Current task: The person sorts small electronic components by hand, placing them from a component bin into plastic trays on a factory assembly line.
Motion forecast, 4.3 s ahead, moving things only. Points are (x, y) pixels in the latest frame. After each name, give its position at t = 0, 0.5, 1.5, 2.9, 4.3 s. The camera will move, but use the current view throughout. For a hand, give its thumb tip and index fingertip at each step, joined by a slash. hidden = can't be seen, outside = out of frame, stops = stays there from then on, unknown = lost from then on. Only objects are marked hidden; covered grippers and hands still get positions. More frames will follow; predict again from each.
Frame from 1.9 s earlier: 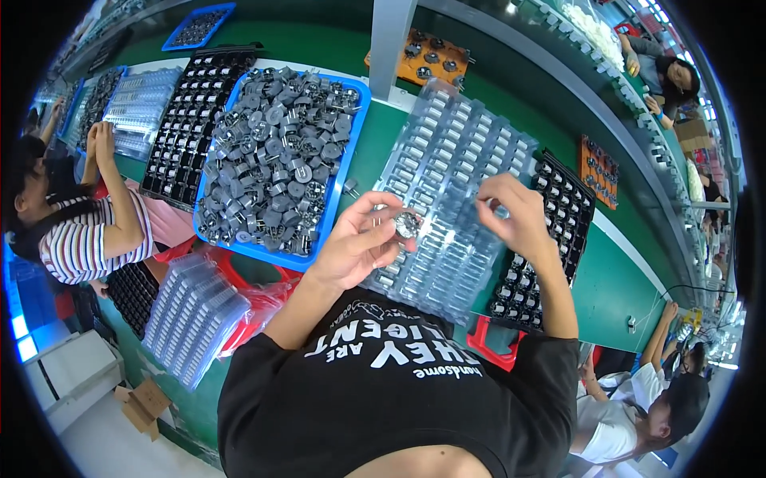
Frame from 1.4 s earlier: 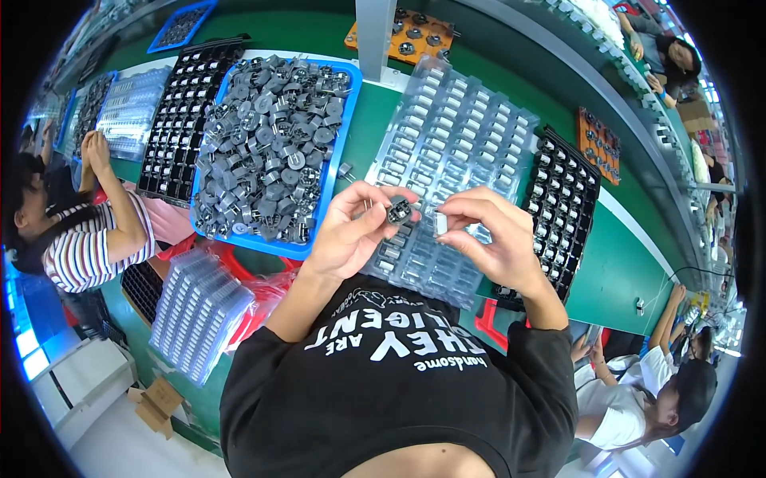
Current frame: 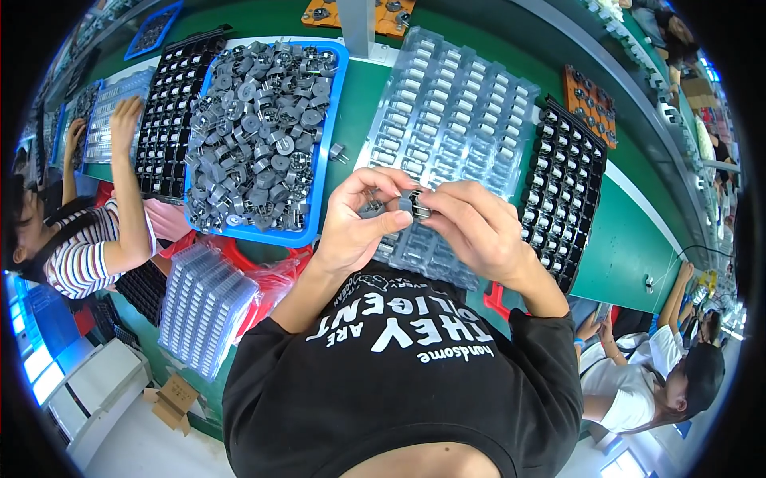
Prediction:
round gray plug base: (409, 206) (414, 207) (596, 168) hidden hidden
round gray plug base: (372, 206) (376, 209) (410, 211) (419, 185) hidden
small silver component: hidden hidden hidden (469, 182) (432, 209)
left hand: (407, 221)/(389, 195) (415, 223)/(398, 197) (421, 222)/(421, 185) (402, 190)/(404, 175) unknown
right hand: (428, 220)/(427, 194) (432, 220)/(429, 196) (604, 179)/(602, 174) (473, 187)/(472, 166) (438, 218)/(435, 198)

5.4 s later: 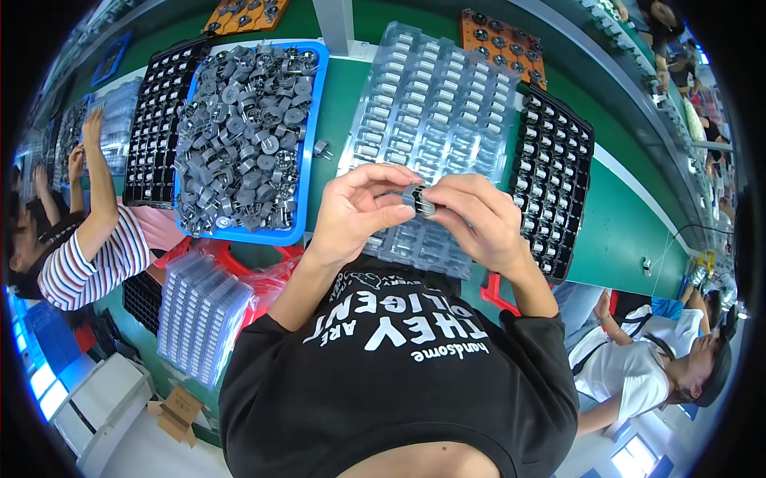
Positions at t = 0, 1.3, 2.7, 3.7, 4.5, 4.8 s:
orange fixture board: (503, 48) (503, 48) (482, 16) (312, 135) (285, 137) (292, 137)
round gray plug base: (414, 200) (575, 163) hidden hidden hidden hidden
bunch of gray plug bases: (500, 55) (500, 55) (481, 24) (290, 154) (239, 170) hidden
small bunch of gray plug bases: (506, 31) (506, 31) outside (297, 91) (263, 99) (269, 94)
left hand: (406, 216)/(405, 178) outside/(537, 472) (434, 3)/(428, 3) (328, 144)/(324, 122) (284, 150)/(273, 147) (270, 151)/(252, 141)
right hand: (430, 212)/(428, 192) (580, 167)/(578, 164) (519, 26)/(507, 27) (404, 107)/(395, 98) (397, 100)/(388, 88) (397, 100)/(392, 84)

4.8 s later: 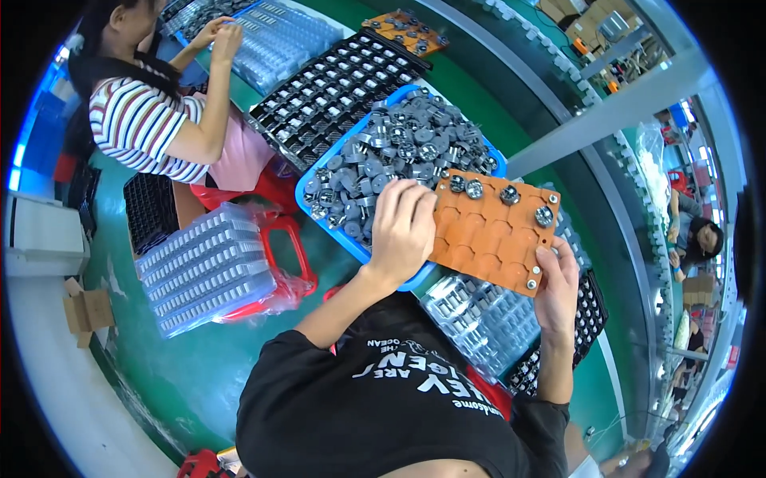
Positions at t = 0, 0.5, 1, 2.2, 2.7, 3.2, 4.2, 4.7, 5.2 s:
orange fixture board: (493, 233) (496, 251) (516, 257) (591, 169) (600, 159) (605, 155) (641, 200) stops
small bunch of gray plug bases: (500, 194) (512, 210) (442, 190) hidden hidden hidden hidden hidden hidden
left hand: (440, 215)/(440, 199) (507, 220)/(515, 211) (447, 203)/(452, 192) (445, 233)/(455, 214) stops
right hand: (541, 249)/(540, 235) (534, 264)/(534, 251) (558, 279)/(556, 266) (599, 182)/(600, 190) (584, 164)/(596, 165) (591, 168)/(592, 167) (580, 325)/(582, 319) (554, 325)/(557, 319) (554, 326)/(556, 319)

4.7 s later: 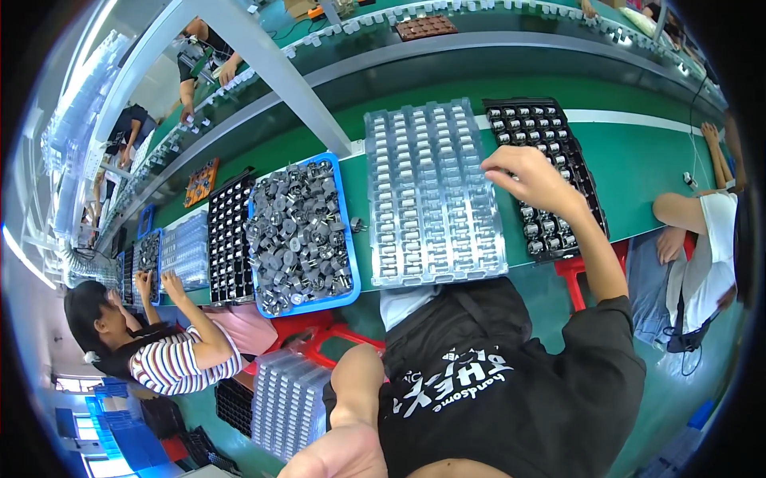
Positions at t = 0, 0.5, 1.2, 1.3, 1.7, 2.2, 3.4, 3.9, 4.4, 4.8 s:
round gray plug base: hidden hidden hidden hidden hidden hidden hidden hidden (404, 183) (419, 195)
small silver component: hidden hidden hidden hidden hidden hidden hidden (437, 186) (406, 192) (429, 183)
handful of gray plug bases: hidden hidden hidden hidden hidden hidden hidden hidden (400, 197) (407, 216)
left hand: outside outside (317, 239)/(305, 215) (319, 237)/(306, 216) (322, 225)/(311, 210) (314, 214)/(298, 203) (335, 215)/(325, 206) (291, 173)/(297, 178) (391, 178)/(403, 174) (401, 191)/(413, 182)
right hand: (490, 175)/(488, 168) (493, 174)/(491, 168) (462, 173)/(461, 168) (453, 177)/(454, 172) (457, 157)/(455, 154) (455, 147)/(453, 143) (457, 177)/(453, 167) (434, 184)/(430, 178) (411, 180)/(404, 180) (431, 185)/(425, 176)

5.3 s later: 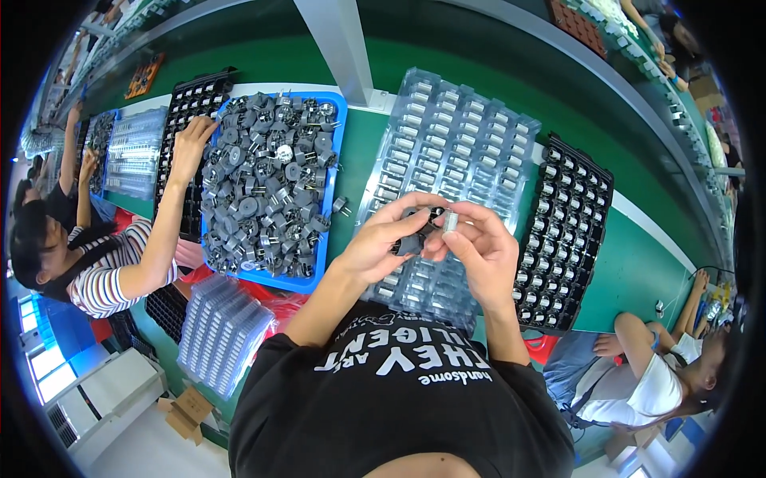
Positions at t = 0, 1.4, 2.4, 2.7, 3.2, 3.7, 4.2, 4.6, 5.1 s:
round gray plug base: (433, 217) (429, 243) (484, 240) (595, 236) hidden hidden hidden hidden hidden
small silver component: (450, 222) (441, 246) (494, 243) hidden hidden hidden hidden hidden hidden
handful of gray plug bases: (409, 243) (405, 262) (442, 268) (417, 262) (390, 262) (389, 262) (383, 257) (389, 267) (396, 281)
round gray plug base: hidden hidden hidden (433, 244) (406, 245) (402, 246) (395, 237) (399, 241) (403, 251)
small silver component: hidden hidden hidden hidden hidden hidden (439, 215) (415, 250) (411, 259)
left hand: (421, 208)/(443, 201) (422, 225)/(439, 231) (452, 231)/(466, 234) (424, 222)/(456, 227) (400, 225)/(428, 227) (401, 224)/(430, 235) (379, 209)/(414, 225) (375, 217)/(418, 222) (385, 237)/(421, 229)
right hand: (449, 236)/(451, 205) (449, 253)/(448, 237) (507, 248)/(508, 244) (602, 248)/(601, 238) (570, 219)/(568, 211) (469, 179)/(458, 171) (449, 216)/(445, 200) (419, 260)/(415, 239) (415, 268)/(415, 249)

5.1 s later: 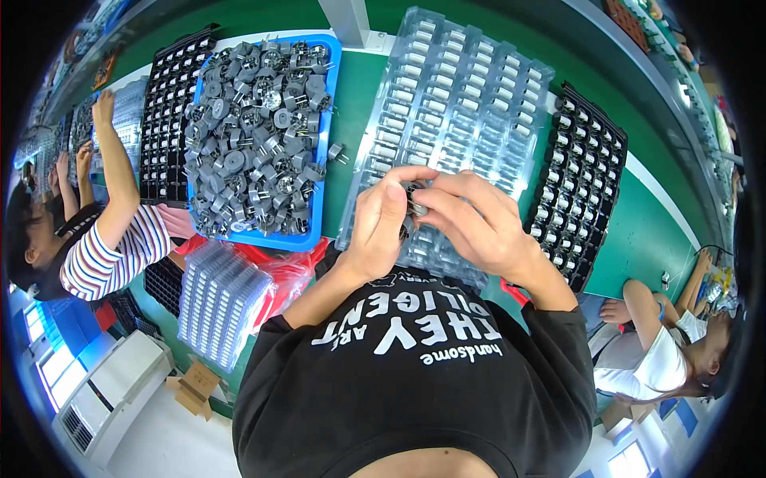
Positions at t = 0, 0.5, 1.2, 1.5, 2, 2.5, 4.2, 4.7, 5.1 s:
handful of gray plug bases: (403, 232) (408, 230) (414, 227) (398, 220) (409, 227) (414, 214) hidden hidden hidden
round gray plug base: (410, 198) (415, 200) (602, 190) (605, 208) hidden hidden hidden hidden hidden
small silver component: (420, 207) (422, 207) (608, 195) hidden hidden hidden hidden hidden hidden
round gray plug base: hidden hidden (436, 203) (417, 190) (429, 193) (440, 200) (441, 205) stops
left hand: (390, 181)/(429, 174) (399, 182)/(430, 175) (430, 193)/(460, 181) (407, 179)/(441, 182) (432, 201)/(447, 182) (448, 221)/(455, 194) (439, 219)/(444, 183) (445, 220)/(451, 185) (445, 223)/(450, 187)
right hand: (424, 218)/(425, 194) (423, 217)/(424, 192) (606, 208)/(606, 202) (611, 225)/(610, 213) (554, 164)/(552, 153) (532, 140)/(527, 129) (462, 224)/(460, 199) stops

